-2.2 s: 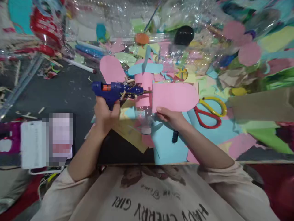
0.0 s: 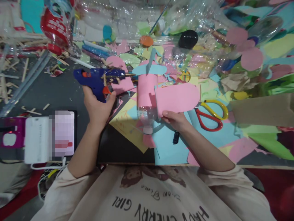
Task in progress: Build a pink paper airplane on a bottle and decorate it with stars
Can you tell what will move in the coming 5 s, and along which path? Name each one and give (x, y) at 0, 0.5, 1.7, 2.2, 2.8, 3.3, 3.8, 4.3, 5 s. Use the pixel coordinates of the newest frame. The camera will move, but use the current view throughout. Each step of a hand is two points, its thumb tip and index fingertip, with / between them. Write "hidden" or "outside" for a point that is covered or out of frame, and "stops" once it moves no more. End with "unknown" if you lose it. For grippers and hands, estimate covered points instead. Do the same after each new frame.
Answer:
blue hot glue gun: (98, 79) (78, 84) (79, 88) stops
pink paper wing: (177, 99) (183, 94) (182, 96) (180, 96) stops
pink-wrapped bottle with blue tail: (147, 99) (147, 99) (145, 102) stops
left hand: (114, 91)/(96, 80) (89, 94)/(73, 94) (140, 108)/(142, 97) (141, 111)/(144, 100) (144, 117)/(145, 99) stops
right hand: (160, 111)/(165, 120) (168, 101)/(170, 112) (162, 103)/(161, 103) (159, 104)/(161, 111) (160, 105)/(161, 110) (159, 104)/(158, 110) (159, 106)/(158, 110) (159, 106)/(159, 111) (159, 106)/(159, 112)

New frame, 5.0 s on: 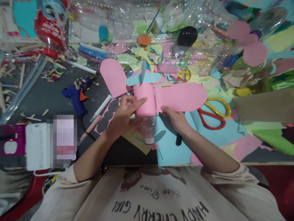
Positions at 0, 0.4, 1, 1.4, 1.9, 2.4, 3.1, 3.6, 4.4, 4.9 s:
pink paper wing: (181, 98) (180, 97) (180, 97) (178, 97) (178, 98) (178, 98) (178, 99) (178, 98) (180, 92) (175, 95)
pink-wrapped bottle with blue tail: (145, 106) (145, 105) (146, 105) (145, 105) (146, 105) (146, 105) (146, 105) (146, 105) (150, 98) (150, 98)
left hand: (146, 117)/(145, 99) (146, 118)/(146, 99) (146, 118)/(147, 99) (146, 118)/(146, 100) (146, 118)/(147, 100) (147, 117)/(146, 99) (147, 118)/(147, 100) (148, 119)/(148, 100) (126, 97)/(128, 91) (118, 90)/(119, 84)
right hand: (160, 107)/(160, 113) (159, 106)/(161, 113) (159, 107)/(161, 113) (155, 107)/(163, 117) (154, 108)/(161, 118) (154, 108)/(161, 118) (154, 108)/(161, 119) (154, 108)/(161, 119) (164, 100)/(168, 117) (166, 110)/(169, 125)

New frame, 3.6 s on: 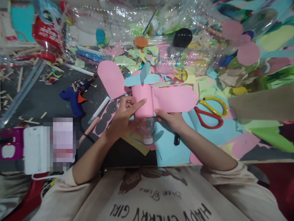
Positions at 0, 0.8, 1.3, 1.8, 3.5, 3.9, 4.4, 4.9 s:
blue hot glue gun: (75, 94) (75, 94) (75, 94) (75, 94) (93, 81) (115, 96) (123, 100) (125, 100)
pink paper wing: (175, 99) (176, 92) (172, 95) (172, 93) hidden hidden hidden hidden
pink paper wing: (111, 79) (113, 79) (113, 79) (164, 111) (179, 91) stops
pink-wrapped bottle with blue tail: (144, 106) (147, 99) stops
left hand: (146, 120)/(146, 101) (124, 99)/(126, 92) (115, 92)/(117, 86) (144, 121)/(145, 123) (116, 101)/(70, 70) (127, 105)/(90, 80) (127, 107)/(102, 86) (123, 108)/(105, 87)
right hand: (152, 109)/(159, 119) (161, 101)/(166, 117) (163, 110)/(167, 125) unknown

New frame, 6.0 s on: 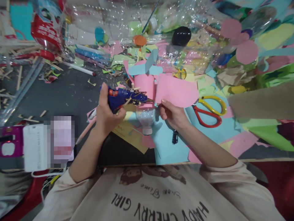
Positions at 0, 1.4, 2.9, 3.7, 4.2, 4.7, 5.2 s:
blue hot glue gun: (122, 98) (119, 96) (116, 94) (113, 93) (111, 91) (109, 89) (111, 91)
pink paper wing: (176, 91) (175, 93) (173, 94) (172, 96) stops
left hand: (121, 111)/(106, 83) (121, 108)/(103, 82) (119, 103)/(98, 79) (118, 105)/(96, 81) (116, 106)/(91, 82) (117, 105)/(84, 81) (115, 106)/(88, 81)
right hand: (161, 98)/(164, 113) (158, 100)/(164, 116) (157, 103)/(164, 119) (155, 105)/(164, 120) stops

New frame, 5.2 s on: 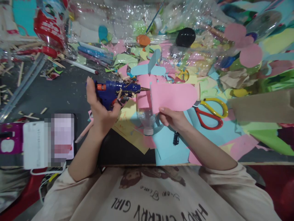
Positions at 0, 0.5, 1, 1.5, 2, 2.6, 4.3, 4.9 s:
blue hot glue gun: (113, 90) (112, 89) (110, 87) (105, 84) (79, 85) (81, 97) stops
pink paper wing: hidden hidden hidden hidden hidden (178, 95) (173, 89) (180, 94)
pink paper wing: (174, 97) (173, 97) (173, 97) (172, 98) (173, 96) (155, 102) (104, 95) (113, 96)
left hand: (116, 105)/(91, 79) (115, 105)/(90, 80) (116, 105)/(88, 80) (115, 101)/(82, 78) (90, 102)/(58, 72) (146, 107)/(136, 115) (122, 108)/(118, 107) (124, 102)/(123, 106)
right hand: (159, 106)/(166, 121) (159, 106)/(166, 122) (158, 108)/(164, 121) (157, 109)/(162, 123) (159, 108)/(167, 120) (158, 116)/(158, 116) (160, 97)/(166, 106) (163, 102)/(164, 104)

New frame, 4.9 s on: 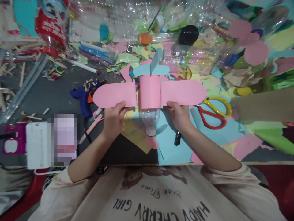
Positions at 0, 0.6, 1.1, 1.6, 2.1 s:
left hand: (126, 101)/(125, 106) (131, 108)/(131, 109) (131, 109)/(131, 110) (129, 104)/(128, 110) (130, 103)/(129, 105)

